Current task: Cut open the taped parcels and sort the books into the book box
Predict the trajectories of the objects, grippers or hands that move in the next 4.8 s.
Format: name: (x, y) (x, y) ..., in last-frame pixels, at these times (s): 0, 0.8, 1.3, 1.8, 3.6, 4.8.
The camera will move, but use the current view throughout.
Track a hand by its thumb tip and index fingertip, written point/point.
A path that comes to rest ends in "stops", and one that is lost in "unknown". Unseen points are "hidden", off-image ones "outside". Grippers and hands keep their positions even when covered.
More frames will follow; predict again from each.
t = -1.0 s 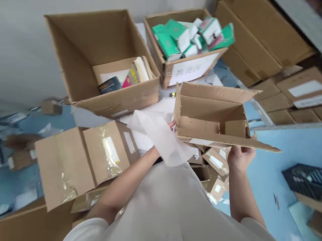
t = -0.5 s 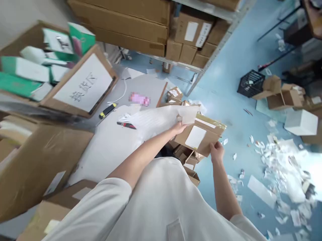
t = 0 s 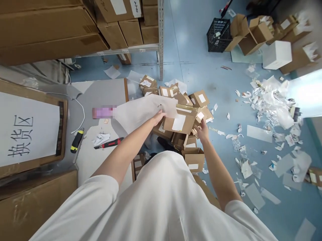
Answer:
white foam wrap sheet: (143, 112) (168, 110) stops
small taped cardboard parcel: outside outside outside (89, 224) (100, 188) (97, 189)
left hand: (167, 116)/(167, 111) (99, 161)/(95, 157) outside unknown
right hand: (194, 127)/(200, 118) (147, 118)/(148, 116) outside (74, 217)/(73, 208) (115, 171)/(103, 170) (111, 170)/(97, 167)

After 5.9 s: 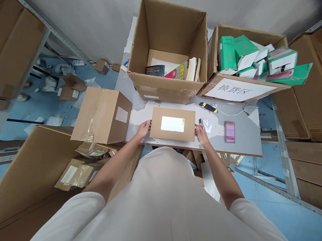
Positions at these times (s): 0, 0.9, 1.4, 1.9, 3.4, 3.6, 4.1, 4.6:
small taped cardboard parcel: (173, 125) (174, 121) (173, 121) (171, 120) stops
red and black utility knife: (201, 124) (201, 124) (201, 130) (187, 108) (180, 120) (191, 121) (224, 121) (209, 125)
left hand: (151, 122)/(153, 122) (154, 117)/(151, 124) (152, 115)/(151, 119) (160, 134)/(161, 125) (160, 132)/(161, 125) (160, 132)/(161, 125) (165, 133)/(163, 123) (172, 131)/(169, 108)

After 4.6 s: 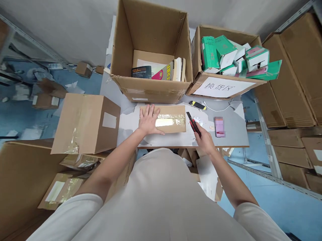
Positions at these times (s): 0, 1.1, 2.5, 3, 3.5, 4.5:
red and black utility knife: (194, 125) (187, 124) (178, 112) (181, 143) (190, 112) (187, 123)
left hand: (163, 133)/(159, 109) (165, 132)/(158, 108) (147, 134)/(148, 126) (153, 108)/(150, 97) (138, 128)/(138, 130) (162, 131)/(157, 108)
right hand: (195, 133)/(195, 122) (193, 135)/(190, 124) (177, 114)/(176, 111) (182, 144)/(178, 143) (189, 112)/(187, 112) (189, 131)/(188, 118)

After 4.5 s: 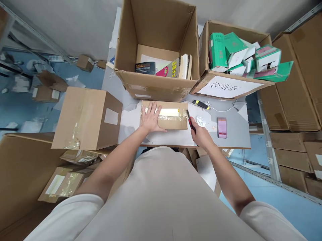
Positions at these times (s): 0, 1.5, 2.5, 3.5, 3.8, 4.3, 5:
red and black utility knife: (191, 123) (193, 127) (191, 128) (190, 116) (160, 118) (154, 116) (155, 116)
left hand: (166, 130)/(161, 106) (150, 132)/(141, 119) (147, 136)/(146, 128) (159, 131)/(155, 122) (158, 131)/(157, 125) stops
right hand: (194, 131)/(193, 118) (190, 130)/(190, 126) (189, 131)/(188, 127) (190, 121)/(189, 116) (169, 123)/(159, 115) (163, 118)/(151, 115) (161, 120)/(150, 116)

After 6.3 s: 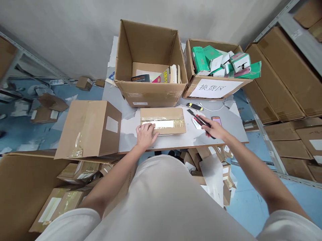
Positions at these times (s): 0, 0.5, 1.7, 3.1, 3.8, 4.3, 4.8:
red and black utility knife: (201, 123) (195, 126) (199, 144) (187, 142) (187, 113) (189, 126) (194, 130)
right hand: (203, 126)/(200, 115) (195, 128)/(196, 120) (199, 146)/(197, 137) (186, 140)/(186, 138) (185, 115)/(186, 111) (188, 129)/(189, 119) (194, 135)/(190, 125)

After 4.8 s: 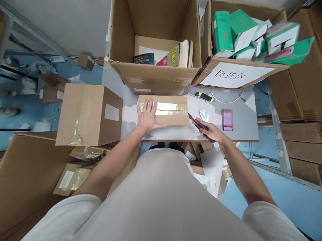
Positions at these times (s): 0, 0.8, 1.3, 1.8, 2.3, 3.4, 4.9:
small taped cardboard parcel: (163, 111) (164, 112) (163, 113) (162, 107) (163, 113) (164, 112) (163, 119)
red and black utility knife: (201, 127) (192, 122) (193, 127) stops
left hand: (165, 125)/(157, 102) (161, 132)/(158, 119) (163, 136)/(158, 120) (159, 132)/(156, 121) (152, 116)/(150, 98) (161, 123)/(161, 126) (144, 127)/(142, 97)
right hand: (200, 132)/(196, 120) (189, 128)/(192, 118) (175, 103)/(174, 97) (180, 90)/(187, 81) (167, 121)/(164, 110) (174, 123)/(170, 123) (186, 128)/(188, 104)

